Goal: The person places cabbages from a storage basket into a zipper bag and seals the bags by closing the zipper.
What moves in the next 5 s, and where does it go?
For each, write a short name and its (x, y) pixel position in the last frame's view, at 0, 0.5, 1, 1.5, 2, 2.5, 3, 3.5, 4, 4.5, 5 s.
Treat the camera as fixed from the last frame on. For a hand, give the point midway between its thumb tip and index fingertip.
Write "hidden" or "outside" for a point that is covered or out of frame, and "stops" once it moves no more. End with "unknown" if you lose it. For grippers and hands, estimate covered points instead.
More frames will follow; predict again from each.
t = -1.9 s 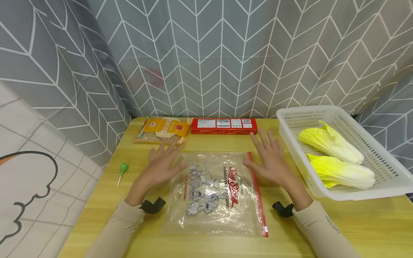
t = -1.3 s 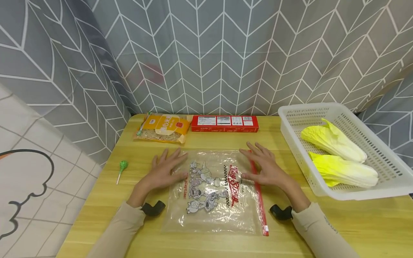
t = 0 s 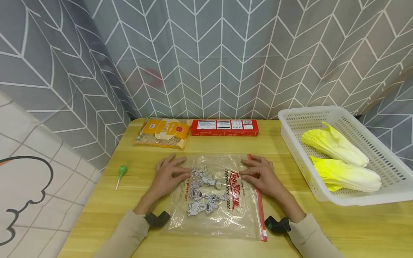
clear Toy Story zipper bag with red zip: (216, 194) (216, 192) (213, 180) (207, 166) (206, 166) (204, 164) (202, 161) (197, 157) (195, 153) (196, 148) (195, 147)
left hand: (188, 174) (190, 171) (186, 159) (181, 144) (181, 145) (197, 166) (206, 171) (201, 168) (198, 168) (195, 167) (201, 170)
right hand: (240, 177) (241, 175) (238, 162) (229, 154) (227, 173) (225, 171) (225, 169) (225, 168) (225, 171) (224, 172) (226, 166)

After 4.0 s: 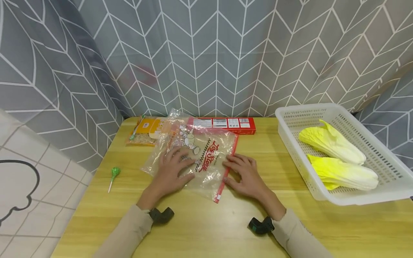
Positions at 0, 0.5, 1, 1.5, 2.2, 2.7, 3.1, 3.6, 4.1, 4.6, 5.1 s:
clear Toy Story zipper bag with red zip: (191, 153) (191, 148) (190, 147) (190, 145) (188, 142) (187, 142) (188, 142) (186, 142) stops
left hand: (193, 168) (191, 167) (197, 170) (206, 175) (202, 178) (201, 179) (200, 179) (201, 178) (200, 175) stops
right hand: (222, 171) (220, 172) (223, 166) (223, 166) (224, 163) (223, 166) (222, 168) (224, 163) (223, 164) (223, 163) (226, 156)

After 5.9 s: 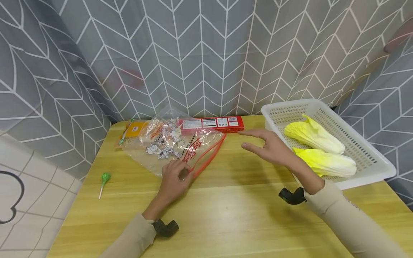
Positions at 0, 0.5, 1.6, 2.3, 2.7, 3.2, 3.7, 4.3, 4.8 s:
yellow and white napa cabbage: (325, 163) (325, 163) (325, 163) (324, 162) (322, 156) (323, 158) (322, 157) (323, 149) (325, 134)
left hand: (191, 174) (191, 174) (191, 174) (191, 175) (191, 175) (192, 175) (191, 174) (189, 174) (182, 171)
right hand: (239, 140) (275, 129) (327, 155) (326, 160) (322, 154) (324, 159) (326, 159) (332, 146) (336, 128)

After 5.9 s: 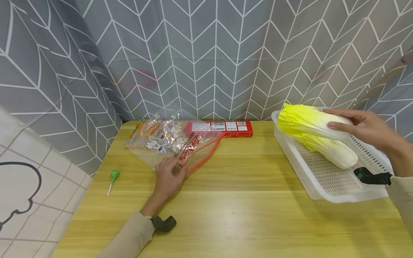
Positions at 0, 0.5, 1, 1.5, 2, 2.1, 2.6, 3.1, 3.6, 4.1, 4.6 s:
clear Toy Story zipper bag with red zip: (174, 140) (172, 140) (171, 140) (170, 140) (171, 139) (171, 139) (171, 139) (171, 140) (171, 139) (167, 142) (164, 142)
yellow and white napa cabbage: (314, 123) (280, 119) (249, 121) (227, 131) (220, 141) (219, 142) (218, 151) (218, 157) (218, 157) (212, 160) (207, 163)
left hand: (184, 169) (182, 168) (179, 166) (179, 166) (179, 166) (179, 166) (179, 166) (179, 166) (180, 166) (180, 167) (174, 163)
right hand: (327, 118) (292, 115) (259, 117) (236, 127) (230, 138) (229, 140) (229, 148) (229, 154) (228, 154) (219, 158) (214, 163)

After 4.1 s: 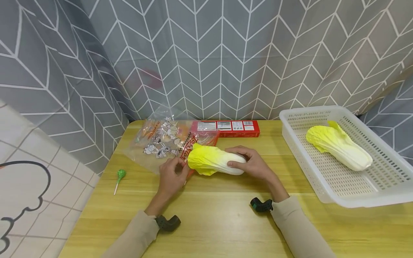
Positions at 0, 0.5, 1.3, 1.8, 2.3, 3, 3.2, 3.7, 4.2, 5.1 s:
yellow and white napa cabbage: (217, 161) (212, 164) (213, 155) (208, 154) (206, 153) (205, 152) (203, 152) (202, 150) (198, 151) (196, 143)
right hand: (225, 158) (219, 164) (221, 153) (213, 159) (213, 155) (218, 154) (217, 152) (218, 151) (211, 156) (212, 146)

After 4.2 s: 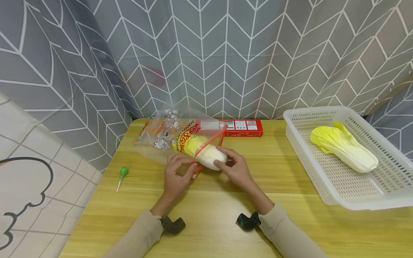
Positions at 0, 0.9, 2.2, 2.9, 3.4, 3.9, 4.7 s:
yellow and white napa cabbage: (201, 150) (198, 142) (185, 138) (181, 145) (178, 141) (178, 143) (176, 146)
right hand: (214, 155) (215, 145) (200, 145) (194, 155) stops

